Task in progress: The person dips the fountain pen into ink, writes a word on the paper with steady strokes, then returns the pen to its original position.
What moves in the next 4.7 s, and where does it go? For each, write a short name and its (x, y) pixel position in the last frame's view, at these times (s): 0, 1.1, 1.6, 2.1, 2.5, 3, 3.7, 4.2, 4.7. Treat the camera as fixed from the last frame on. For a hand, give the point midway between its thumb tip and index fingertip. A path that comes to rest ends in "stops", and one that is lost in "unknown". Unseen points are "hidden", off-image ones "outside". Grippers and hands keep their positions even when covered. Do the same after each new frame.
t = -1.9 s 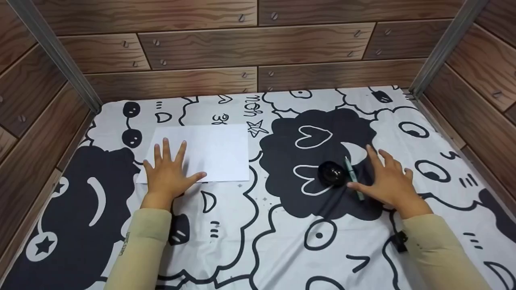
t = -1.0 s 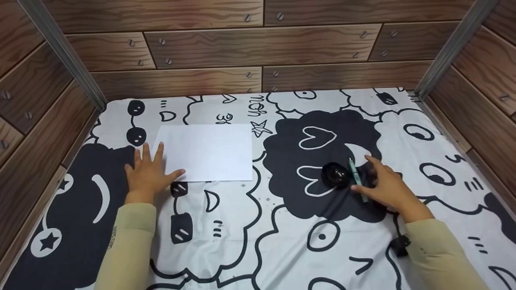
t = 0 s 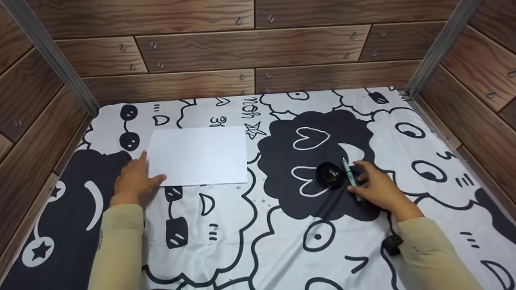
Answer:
white sheet of paper: (196, 155) (196, 155) (197, 156) (197, 156) (200, 155) (210, 157) (226, 164) (234, 167) (241, 172)
left hand: (166, 167) (164, 176) (157, 174) (157, 173) (160, 172) (169, 172) (183, 174) (191, 178) (197, 182)

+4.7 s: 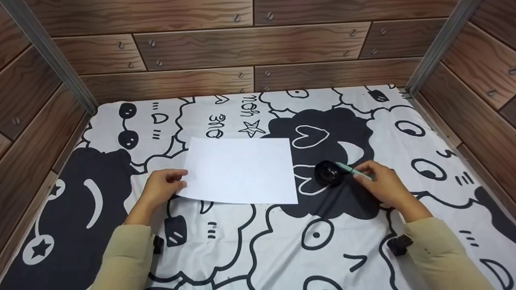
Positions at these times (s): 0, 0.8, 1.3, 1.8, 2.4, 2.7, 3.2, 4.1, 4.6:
white sheet of paper: (239, 170) (250, 177) (252, 179) stops
left hand: (195, 181) (205, 188) (208, 195) stops

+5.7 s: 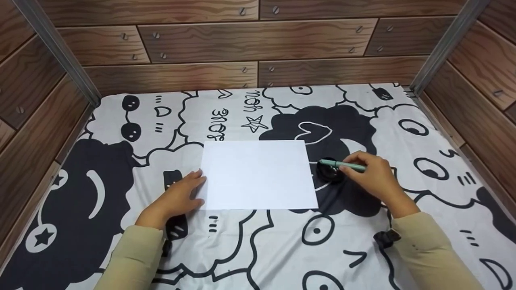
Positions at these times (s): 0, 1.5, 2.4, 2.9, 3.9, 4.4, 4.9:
teal fountain pen: (342, 164) (312, 160) (299, 161) (288, 162) (273, 163) (269, 163) (269, 164)
right hand: (347, 169) (317, 165) (303, 165) (294, 167) (280, 169) (276, 169) (276, 170)

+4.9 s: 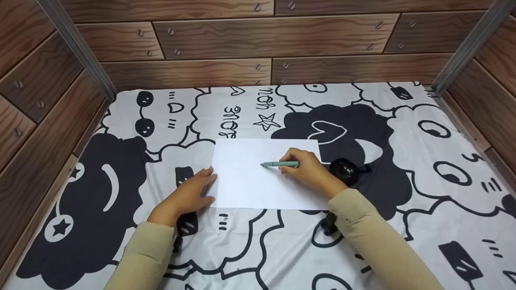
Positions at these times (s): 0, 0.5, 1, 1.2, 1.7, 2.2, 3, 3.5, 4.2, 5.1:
teal fountain pen: (281, 164) (280, 163) (281, 164) (282, 164) (285, 164) (289, 164) (301, 165) (305, 165) (311, 166) (301, 157)
right hand: (287, 170) (288, 170) (288, 170) (288, 170) (292, 170) (297, 170) (307, 170) (312, 171) (317, 171) (306, 162)

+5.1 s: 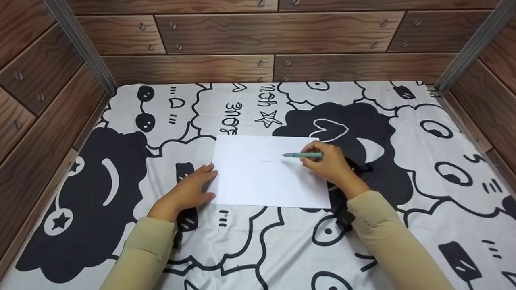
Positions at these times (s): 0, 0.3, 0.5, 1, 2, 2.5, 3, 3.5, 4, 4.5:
teal fountain pen: (302, 155) (297, 153) (295, 152) (293, 153) (294, 160) (293, 164) (292, 167) (289, 171) (287, 172) (294, 163)
right hand: (307, 160) (303, 158) (301, 158) (299, 159) (300, 165) (299, 169) (298, 172) (295, 177) (294, 177) (300, 169)

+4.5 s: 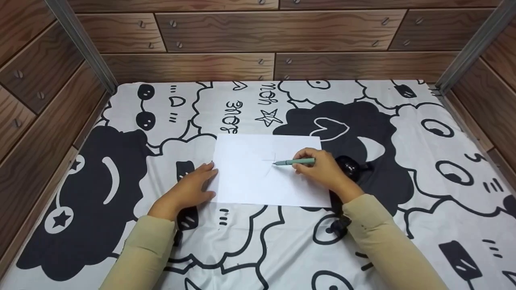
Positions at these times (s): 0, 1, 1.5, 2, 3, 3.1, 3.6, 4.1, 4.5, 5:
teal fountain pen: (294, 162) (294, 160) (297, 161) (300, 165) (309, 170) (310, 171) (313, 173) (313, 168) (314, 163) (318, 160)
right hand: (300, 167) (301, 165) (303, 167) (306, 170) (315, 175) (316, 176) (318, 177) (319, 174) (320, 168) (323, 165)

